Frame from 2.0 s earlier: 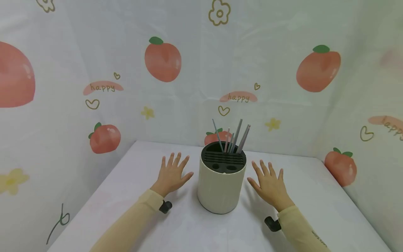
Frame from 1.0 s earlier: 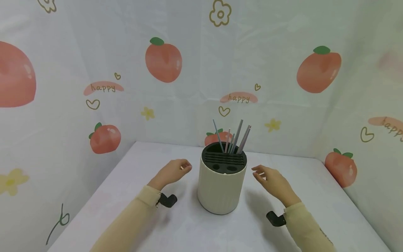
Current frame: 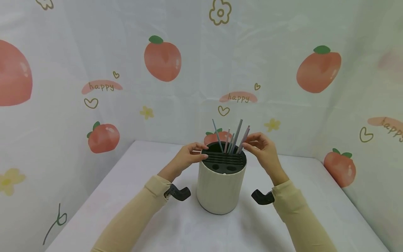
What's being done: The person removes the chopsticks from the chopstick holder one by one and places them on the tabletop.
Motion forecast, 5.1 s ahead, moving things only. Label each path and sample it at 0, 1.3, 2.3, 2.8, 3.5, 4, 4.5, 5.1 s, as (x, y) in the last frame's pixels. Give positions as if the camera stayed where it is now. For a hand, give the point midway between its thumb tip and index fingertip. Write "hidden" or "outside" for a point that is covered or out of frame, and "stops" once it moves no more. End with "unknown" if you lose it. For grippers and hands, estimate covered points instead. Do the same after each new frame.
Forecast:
purple chopstick: (244, 140) (254, 124) (255, 190) (250, 198) stops
right hand: (244, 143) (259, 116) (255, 169) (248, 180) (246, 182) (247, 181) (256, 147) (247, 143)

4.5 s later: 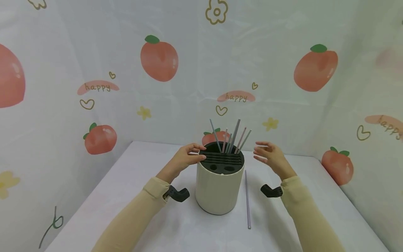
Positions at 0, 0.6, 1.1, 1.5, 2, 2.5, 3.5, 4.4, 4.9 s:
green chopstick: (244, 141) (244, 141) (244, 141) (248, 130) (279, 120) (262, 187) (256, 202) stops
right hand: (254, 147) (245, 143) (243, 144) (252, 123) (291, 97) (261, 162) (253, 181) stops

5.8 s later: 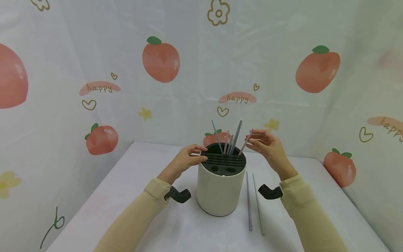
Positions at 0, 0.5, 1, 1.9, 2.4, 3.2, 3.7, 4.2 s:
pink chopstick: (246, 142) (246, 141) (278, 115) (270, 200) (269, 205) stops
right hand: (250, 138) (246, 140) (292, 92) (265, 176) (263, 184) (262, 185) (262, 186) (263, 171)

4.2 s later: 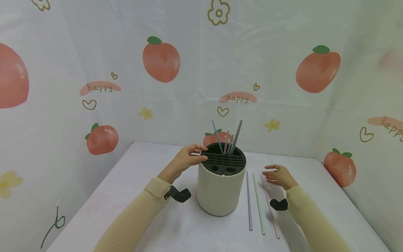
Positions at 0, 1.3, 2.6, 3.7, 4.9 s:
blue chopstick: (230, 144) (229, 144) (288, 154) (278, 206) (278, 206)
right hand: (263, 171) (227, 147) (291, 131) (271, 187) (271, 188)

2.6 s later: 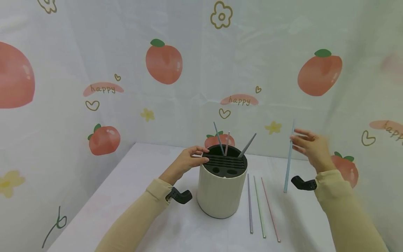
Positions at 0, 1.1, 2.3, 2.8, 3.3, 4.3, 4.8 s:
blue chopstick: (290, 156) (279, 209) stops
purple chopstick: (248, 145) (248, 145) (248, 145) (248, 145) (248, 145) (248, 143) (271, 119)
right hand: (293, 134) (273, 190) (272, 191) (273, 177) (265, 141) (245, 149) (282, 109)

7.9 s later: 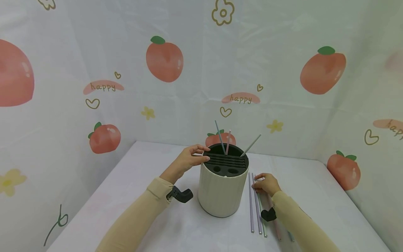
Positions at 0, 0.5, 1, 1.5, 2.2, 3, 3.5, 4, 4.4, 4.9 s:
green chopstick: (251, 146) (251, 146) (251, 146) (251, 145) (276, 114) (274, 191) (267, 205) stops
right hand: (253, 185) (255, 171) (258, 143) (251, 148) (293, 94) (271, 167) (262, 182) (260, 185) stops

